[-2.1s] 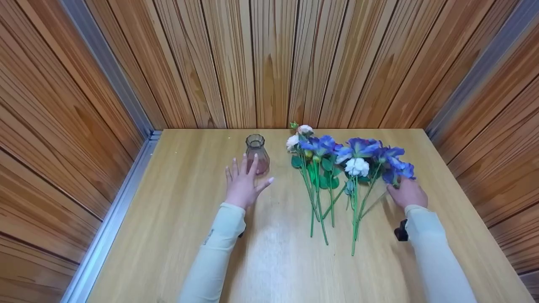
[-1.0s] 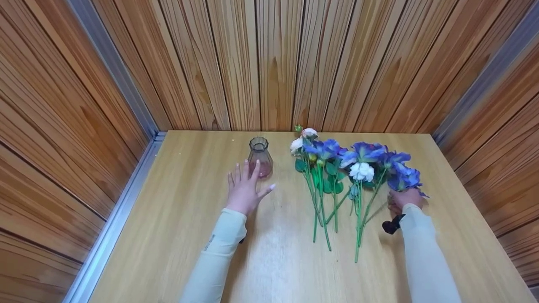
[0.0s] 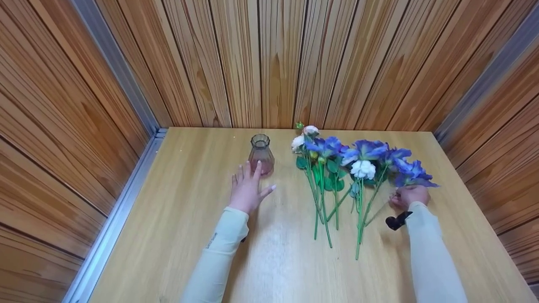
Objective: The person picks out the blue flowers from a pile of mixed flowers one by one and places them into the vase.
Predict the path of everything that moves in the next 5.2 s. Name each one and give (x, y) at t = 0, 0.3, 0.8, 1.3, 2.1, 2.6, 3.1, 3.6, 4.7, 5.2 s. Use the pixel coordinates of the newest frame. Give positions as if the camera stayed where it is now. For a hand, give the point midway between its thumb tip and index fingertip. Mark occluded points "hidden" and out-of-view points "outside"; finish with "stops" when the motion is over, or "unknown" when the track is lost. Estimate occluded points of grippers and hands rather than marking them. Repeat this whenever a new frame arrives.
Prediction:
blue iris flower: (414, 177) (419, 174) (430, 167) (436, 157) (424, 138) (405, 132) (384, 127) (364, 129) (330, 132) (319, 136)
right hand: (402, 191) (404, 188) (412, 181) (420, 172) (410, 156) (394, 149) (372, 147) (355, 150) (323, 153) (314, 155)

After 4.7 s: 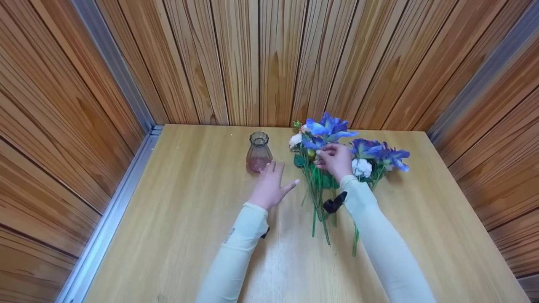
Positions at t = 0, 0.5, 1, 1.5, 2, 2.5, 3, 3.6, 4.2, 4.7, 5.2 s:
blue iris flower: (328, 130) (318, 134) (307, 132) (302, 133) (300, 133) (300, 133) (296, 131) (285, 129) (269, 123) (254, 114) (244, 98)
left hand: (295, 172) (303, 170) (302, 167) (304, 170) (299, 172) (298, 174) (295, 172) (289, 168) (275, 162) (262, 153) (255, 139)
right hand: (322, 151) (313, 153) (303, 154) (300, 156) (297, 156) (298, 156) (299, 157) (303, 164) (313, 171) (320, 176) (326, 179)

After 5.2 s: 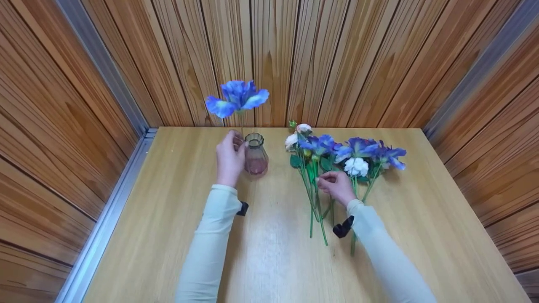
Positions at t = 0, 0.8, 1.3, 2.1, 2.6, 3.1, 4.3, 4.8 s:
blue iris flower: (237, 99) (236, 67) (235, 60) (241, 48) (245, 62) (239, 81) (236, 101) (236, 102)
left hand: (249, 141) (248, 112) (247, 105) (252, 91) (253, 100) (249, 114) (251, 134) (251, 136)
right hand: (323, 180) (336, 174) (341, 174) (345, 175) (344, 178) (347, 181) (346, 185) (346, 185)

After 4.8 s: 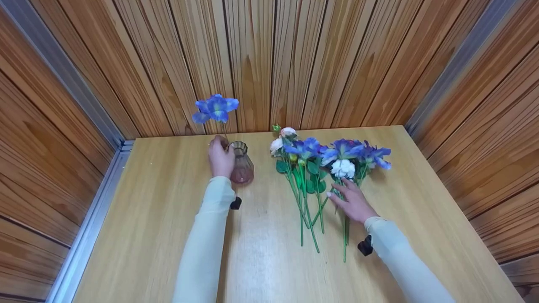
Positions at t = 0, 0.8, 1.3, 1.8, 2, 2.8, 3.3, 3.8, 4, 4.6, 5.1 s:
blue iris flower: (216, 110) (223, 119) stops
left hand: (234, 144) (235, 147) (229, 149) (236, 162) (241, 173) (250, 198) (256, 203) (260, 198) (259, 196) (239, 192) (235, 189)

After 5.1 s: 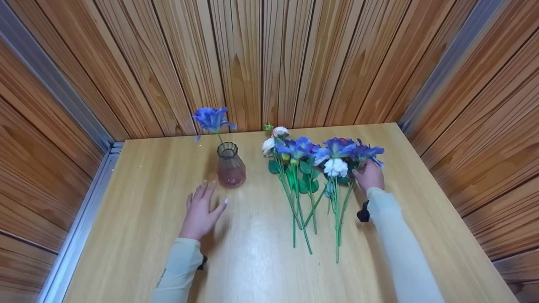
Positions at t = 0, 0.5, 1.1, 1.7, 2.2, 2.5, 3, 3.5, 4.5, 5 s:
blue iris flower: (367, 154) (367, 154) (372, 151) (375, 140) (364, 129) (360, 124) (351, 124) (334, 126) (315, 129) (310, 131)
left hand: (226, 191) (223, 191) (224, 191) (226, 193) (226, 192) (227, 192) (231, 191) (233, 191) (240, 192) (245, 190)
right hand: (360, 169) (360, 174) (365, 171) (370, 160) (361, 150) (357, 148) (348, 147) (332, 149) (314, 153) (309, 155)

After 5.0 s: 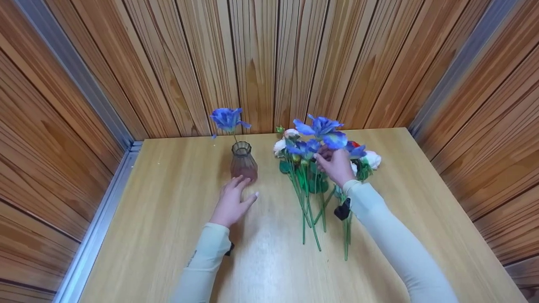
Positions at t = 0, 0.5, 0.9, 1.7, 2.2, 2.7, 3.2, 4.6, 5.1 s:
blue iris flower: (321, 131) (309, 138) (299, 142) (289, 145) (280, 149) (274, 154) (271, 157) (267, 159) (256, 153)
left hand: (258, 187) (260, 187) (263, 187) (270, 189) (273, 188) (273, 182) (274, 186) (270, 187) (260, 182)
right hand: (320, 155) (308, 160) (300, 165) (286, 168) (278, 173) (273, 175) (271, 174) (280, 182) (305, 182)

